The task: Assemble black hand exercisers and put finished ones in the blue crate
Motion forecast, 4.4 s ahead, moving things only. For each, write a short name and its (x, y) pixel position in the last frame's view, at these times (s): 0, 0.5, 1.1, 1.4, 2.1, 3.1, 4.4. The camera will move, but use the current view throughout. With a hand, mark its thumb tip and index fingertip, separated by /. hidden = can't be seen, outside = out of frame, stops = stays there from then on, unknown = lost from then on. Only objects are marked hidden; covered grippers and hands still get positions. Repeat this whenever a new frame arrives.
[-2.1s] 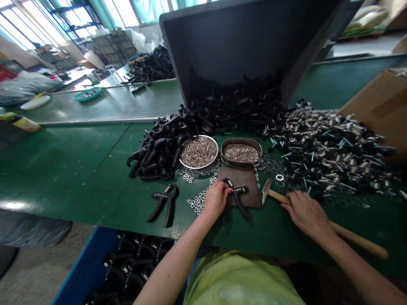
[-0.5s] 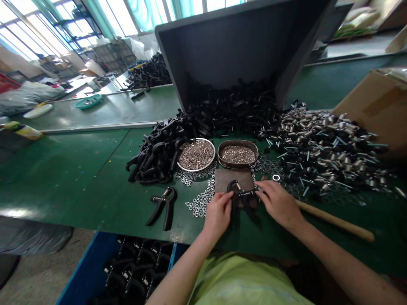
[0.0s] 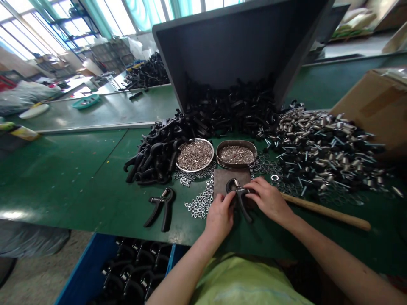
wooden-handled hammer: (307, 204) (307, 204) (307, 204) (307, 204) (307, 204) (307, 204) (281, 201)
black hand exerciser: (238, 197) (226, 200) (231, 194) (231, 194) (232, 196) stops
left hand: (229, 209)/(235, 192) (239, 213)/(236, 205) (230, 164)/(231, 163) (238, 160)/(235, 158) (228, 171)/(224, 170) (235, 191)/(234, 191) (231, 196)/(226, 186)
right hand: (249, 192)/(242, 188) (219, 187)/(214, 190) (237, 156)/(237, 151) (239, 156)/(239, 154) (239, 181)/(239, 181) (246, 183)/(243, 179) (263, 191)/(255, 181)

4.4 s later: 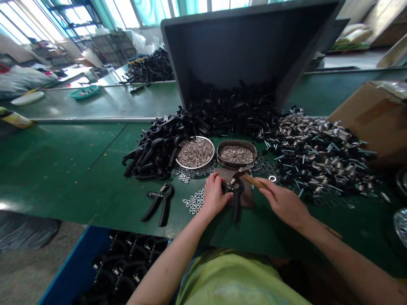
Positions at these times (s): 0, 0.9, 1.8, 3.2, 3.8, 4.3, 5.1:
wooden-handled hammer: (280, 199) (292, 213) (275, 194) hidden (311, 219) stops
black hand exerciser: (233, 194) (192, 188) hidden hidden hidden (162, 201) (162, 201)
black exerciser handle: hidden hidden hidden hidden hidden (219, 178) (182, 205)
bunch of black plastic handles: hidden hidden (232, 106) (236, 109) (233, 116) (231, 119) (231, 119)
left hand: (230, 193)/(226, 183) (190, 193)/(188, 194) (220, 125)/(223, 125) (233, 109)/(228, 113) (229, 121)/(220, 117) (231, 175)/(225, 172) (196, 201)/(191, 198)
right hand: (262, 189)/(255, 179) (274, 205)/(271, 192) (273, 182)/(268, 177) (250, 100)/(246, 104) (256, 102)/(252, 103) (300, 175)/(292, 172) (297, 154)/(294, 150)

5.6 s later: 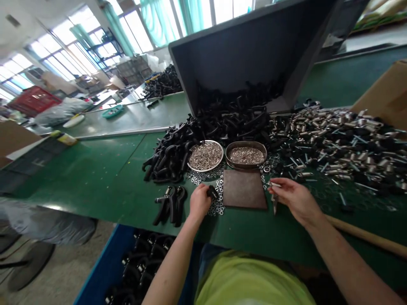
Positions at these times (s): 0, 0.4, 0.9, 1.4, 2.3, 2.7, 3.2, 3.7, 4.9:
black exerciser handle: (212, 193) (215, 195) (219, 203) (225, 206) (237, 219) (238, 219) (242, 217) (233, 213) (234, 220)
silver coil spring: (275, 185) (254, 191) (245, 200) (245, 200) (246, 201) (245, 199) (247, 202) (241, 199) (235, 195)
left hand: (207, 195)/(213, 193) (210, 196)/(215, 191) (233, 202)/(230, 197) (237, 206)/(236, 205) (250, 212)/(244, 209) (252, 213)/(245, 208) (259, 223)/(251, 220) (243, 209)/(243, 212) (226, 194)/(241, 207)
right hand: (271, 187)/(271, 181) (251, 194)/(252, 188) (239, 202)/(241, 199) (240, 201)/(239, 196) (244, 202)/(240, 199) (244, 202)/(241, 198) (244, 203)/(242, 200) (272, 178)/(271, 181) (287, 169)/(283, 167)

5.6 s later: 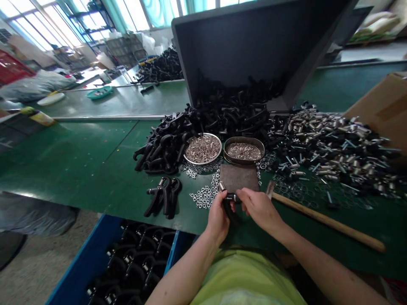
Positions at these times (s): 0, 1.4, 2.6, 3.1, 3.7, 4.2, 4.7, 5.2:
wooden-handled hammer: (319, 218) (268, 170) (323, 212) stops
black exerciser handle: (228, 208) (233, 190) (234, 191) (235, 191) (224, 192) (228, 194) (232, 195) (233, 195)
silver coil spring: (222, 186) (236, 182) (238, 180) (238, 180) (232, 173) (230, 173) (239, 176) (239, 176)
black-knobbed adjusting screw: (236, 197) (235, 194) (236, 194) (237, 194) (222, 178) (221, 179) (229, 182) (230, 182)
left hand: (226, 191)/(228, 196) (242, 200)/(233, 182) (240, 200)/(235, 180) (240, 200)/(236, 180) (220, 175)/(227, 180) (218, 175)/(230, 180) (228, 179)/(236, 183) (227, 178)/(237, 183)
right hand: (236, 195)/(236, 198) (205, 151)/(203, 154) (241, 166)/(240, 169) (246, 155)/(246, 156) (243, 153)/(244, 156) (233, 178)/(235, 181) (240, 186)/(240, 182) (241, 183)/(243, 184)

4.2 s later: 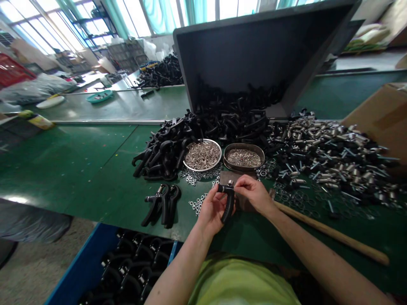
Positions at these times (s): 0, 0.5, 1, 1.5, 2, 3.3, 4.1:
black exerciser handle: (228, 204) (232, 204) (234, 205) (233, 205) (235, 207) (235, 206) (234, 198)
silver coil spring: (230, 182) (239, 185) (239, 185) (239, 183) (241, 187) (239, 184) (242, 190)
black-knobbed adjusting screw: (221, 188) (230, 191) (230, 191) (232, 191) (232, 192) (232, 193) (239, 204)
left hand: (218, 184)/(230, 189) (228, 188)/(237, 192) (228, 186)/(237, 192) (230, 188)/(236, 189) (229, 188)/(240, 194) (230, 190)/(237, 190) (242, 209)/(234, 193)
right hand: (233, 187)/(235, 190) (241, 195)/(240, 191) (241, 192)/(244, 193) (242, 192)/(246, 196) (242, 193)/(246, 196) (244, 193)/(246, 195) (283, 211)/(286, 207)

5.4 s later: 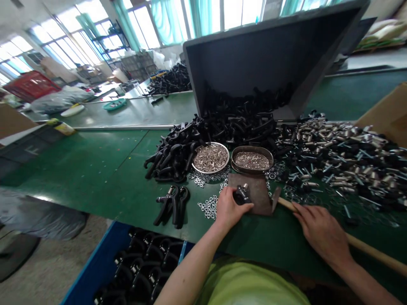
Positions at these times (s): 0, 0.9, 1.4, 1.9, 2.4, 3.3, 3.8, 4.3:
wooden-handled hammer: (334, 231) (342, 238) (342, 238) (342, 238) (342, 238) hidden hidden hidden
black exerciser handle: (238, 197) (256, 209) (252, 222) (251, 232) (246, 234) (248, 210) stops
silver coil spring: (245, 187) (255, 185) (247, 189) (248, 197) (246, 199) (243, 189) stops
black-knobbed adjusting screw: (246, 200) (268, 198) (271, 206) (270, 212) (263, 205) (255, 198) stops
black hooked exerciser handle: hidden (170, 154) (230, 201) (235, 206) (232, 211) (232, 202) stops
left hand: (253, 205)/(240, 191) (172, 154)/(170, 151) (249, 209)/(236, 196) (255, 211)/(243, 198) (251, 222)/(236, 189) (224, 176)/(223, 171) (211, 164)/(211, 164) (215, 163)/(216, 164)
right hand: (292, 214)/(290, 203) (255, 195)/(253, 191) (254, 195)/(249, 198) (254, 209)/(249, 205) (239, 204)/(237, 210) (235, 171)/(235, 174) (220, 158)/(218, 160) (244, 174)/(241, 175)

